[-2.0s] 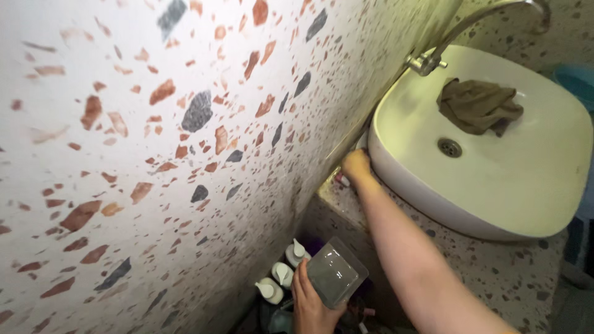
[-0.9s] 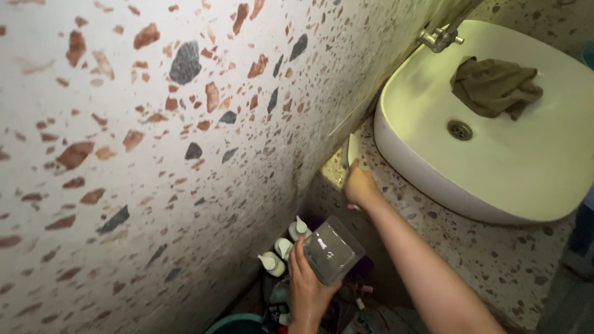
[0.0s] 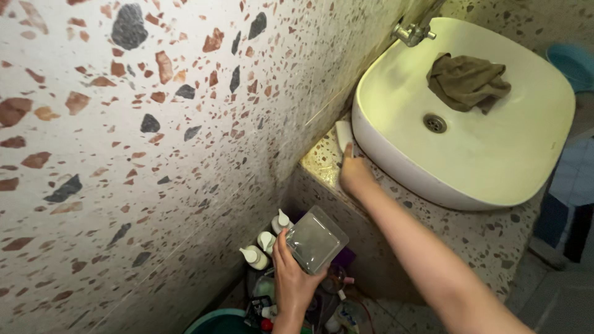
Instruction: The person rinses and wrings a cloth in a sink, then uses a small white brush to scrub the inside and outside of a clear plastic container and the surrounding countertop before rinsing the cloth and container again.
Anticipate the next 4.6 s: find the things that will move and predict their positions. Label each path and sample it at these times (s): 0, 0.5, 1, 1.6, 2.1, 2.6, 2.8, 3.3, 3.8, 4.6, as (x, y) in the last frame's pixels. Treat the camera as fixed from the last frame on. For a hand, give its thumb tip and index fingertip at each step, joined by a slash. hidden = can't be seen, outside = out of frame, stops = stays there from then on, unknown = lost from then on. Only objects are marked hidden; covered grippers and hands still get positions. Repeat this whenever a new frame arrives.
small white scrub brush: (346, 146) (341, 177) (391, 196) (418, 199) (413, 201) (367, 183) (359, 168) (329, 170) (341, 173) (337, 171)
clear square plastic container: (316, 239) (319, 237) (359, 215) (397, 197) (357, 211) (325, 225) (324, 231) (321, 232) (311, 235) (306, 239)
left hand: (328, 265)/(285, 226) (331, 259)/(285, 225) (366, 240)/(326, 194) (396, 230)/(372, 174) (370, 235)/(324, 201) (340, 250)/(287, 218) (339, 254)/(287, 222) (334, 257)/(285, 221) (323, 259)/(274, 221) (319, 266)/(268, 227)
right hand: (350, 169)/(351, 145) (361, 200)/(351, 175) (418, 212)/(398, 194) (438, 201)/(435, 198) (429, 218)/(420, 199) (389, 208)/(375, 182) (378, 193)/(367, 166) (349, 188)/(338, 165) (362, 191)/(346, 171) (359, 193)/(337, 169)

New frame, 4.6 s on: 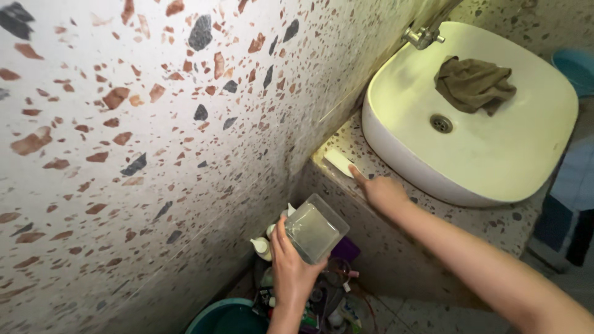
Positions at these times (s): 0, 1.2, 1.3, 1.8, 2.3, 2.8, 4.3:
small white scrub brush: (346, 168) (325, 158) (315, 168) (336, 150) (319, 168) (326, 154) (368, 177)
clear square plastic container: (316, 228) (255, 293) (257, 293) (254, 295) (260, 289) (268, 260) (288, 235)
left hand: (326, 254)/(281, 215) (264, 309)/(215, 293) (241, 302)/(207, 291) (230, 308)/(212, 296) (280, 300)/(218, 285) (283, 290)/(221, 246) (311, 264)/(240, 224)
right hand: (367, 190)/(346, 166) (319, 161)/(309, 172) (296, 185)/(319, 171) (319, 161)/(339, 150) (306, 185)/(323, 166) (307, 165)/(313, 159) (370, 193)/(372, 174)

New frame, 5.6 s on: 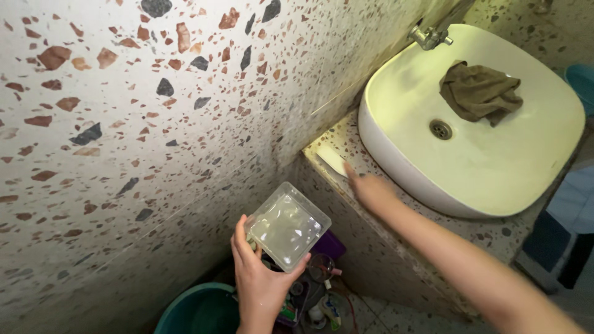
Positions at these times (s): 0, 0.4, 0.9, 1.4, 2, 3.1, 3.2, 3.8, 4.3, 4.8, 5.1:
small white scrub brush: (340, 166) (336, 167) (341, 169) (372, 175) (367, 159) (391, 200) (386, 194) (369, 163) (350, 171) (366, 191) (372, 203)
clear square plastic container: (288, 225) (286, 230) (283, 236) (283, 236) (287, 245) (328, 241) (329, 244) (324, 252) (324, 256) (324, 266) (330, 269)
left hand: (307, 254)/(242, 209) (304, 260)/(242, 213) (299, 265)/(241, 217) (296, 267)/(242, 214) (301, 277)/(246, 222) (350, 268)/(282, 225) (350, 270)/(282, 225) (340, 283)/(283, 228) (336, 290)/(284, 233) (338, 299)/(281, 240) (345, 300)/(288, 246)
right hand: (355, 185)/(344, 162) (359, 186)/(343, 161) (365, 190)/(345, 163) (377, 197)/(380, 169) (373, 179)/(376, 154) (400, 221)/(393, 198) (396, 216)/(390, 193) (381, 185)/(369, 159) (368, 198)/(354, 173) (376, 213)/(369, 189) (391, 230)/(377, 204)

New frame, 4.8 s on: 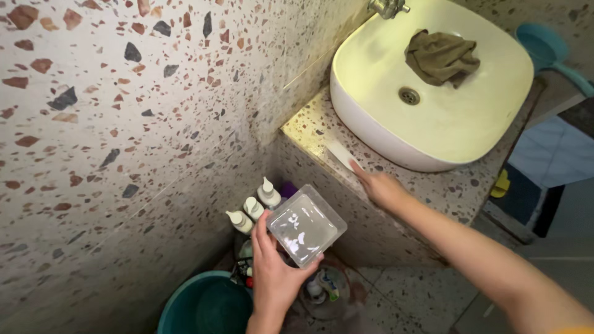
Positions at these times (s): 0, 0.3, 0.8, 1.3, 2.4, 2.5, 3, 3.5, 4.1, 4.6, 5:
small white scrub brush: (348, 161) (355, 172) (361, 168) (381, 175) (357, 133) (374, 147) (340, 135) (376, 166) (416, 188) (388, 179) (402, 208)
clear square plastic container: (306, 225) (313, 228) (345, 237) (354, 245) (347, 231) (339, 223) (319, 210) (316, 205) (350, 222) (357, 225) (357, 230)
left hand: (321, 253)/(264, 206) (329, 255)/(271, 211) (361, 265)/(304, 222) (374, 271)/(310, 231) (361, 258)/(306, 215) (352, 251)/(300, 209) (328, 239)/(281, 190) (326, 234)/(282, 184) (362, 250)/(314, 202) (373, 253)/(319, 209) (374, 257)/(317, 217)
right hand: (359, 181)/(351, 159) (376, 195)/(360, 173) (380, 189)/(364, 167) (404, 198)/(382, 175) (373, 155)/(360, 133) (386, 168)/(375, 150) (351, 158)/(339, 134) (395, 193)/(376, 167) (439, 215)/(420, 188) (400, 203)/(397, 178) (414, 228)/(406, 202)

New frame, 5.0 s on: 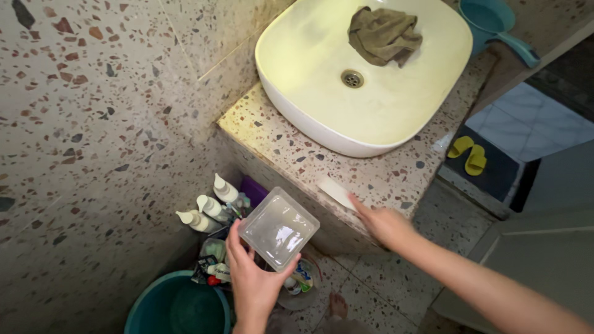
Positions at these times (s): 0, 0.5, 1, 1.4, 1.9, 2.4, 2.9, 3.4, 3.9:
small white scrub brush: (345, 198) (345, 201) (349, 206) (369, 208) (328, 187) (283, 161) (292, 160) (388, 177) (402, 176)
clear square plastic container: (278, 228) (280, 236) (279, 233) (269, 231) (241, 210) (225, 195) (245, 193) (305, 195) (364, 191)
left hand: (297, 255)/(235, 219) (298, 261)/(238, 226) (298, 257)/(237, 222) (289, 255)/(227, 223) (255, 237)/(202, 197) (239, 224)/(188, 181) (256, 220)/(206, 175) (325, 222)/(262, 186) (390, 217)/(318, 189)
right hand: (358, 217)/(349, 191) (361, 220)/(350, 198) (374, 226)/(356, 202) (386, 229)/(373, 202) (349, 207)/(333, 183) (313, 185)/(288, 159) (314, 186)/(300, 157) (406, 194)/(397, 174) (418, 187)/(409, 170)

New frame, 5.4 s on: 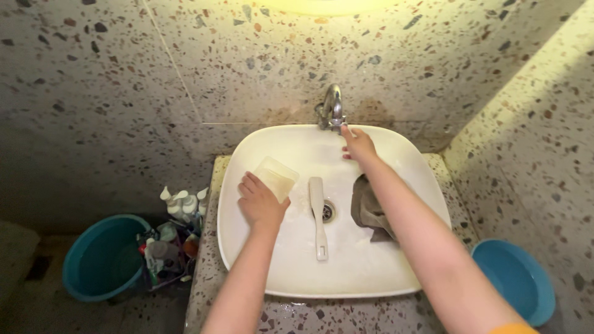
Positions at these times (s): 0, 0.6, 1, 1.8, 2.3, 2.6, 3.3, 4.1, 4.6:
small white scrub brush: (318, 213) (318, 213) (318, 203) (312, 223) (312, 225) (313, 230) (313, 233) (305, 213) (308, 222)
left hand: (289, 200)/(246, 173) (314, 198)/(290, 175) (321, 219)/(313, 208) (319, 225)/(312, 229) (320, 228)/(312, 230) (319, 233)/(310, 234) (319, 233)/(311, 232) (306, 230)/(302, 219) (304, 242)/(304, 223)
right hand: (342, 131)/(341, 135) (336, 138)/(342, 117) (320, 169)/(323, 177) (304, 174)/(310, 191) (306, 175)/(312, 191) (310, 172)/(317, 189) (312, 175)/(318, 191) (339, 170)/(347, 183) (356, 181)/(363, 190)

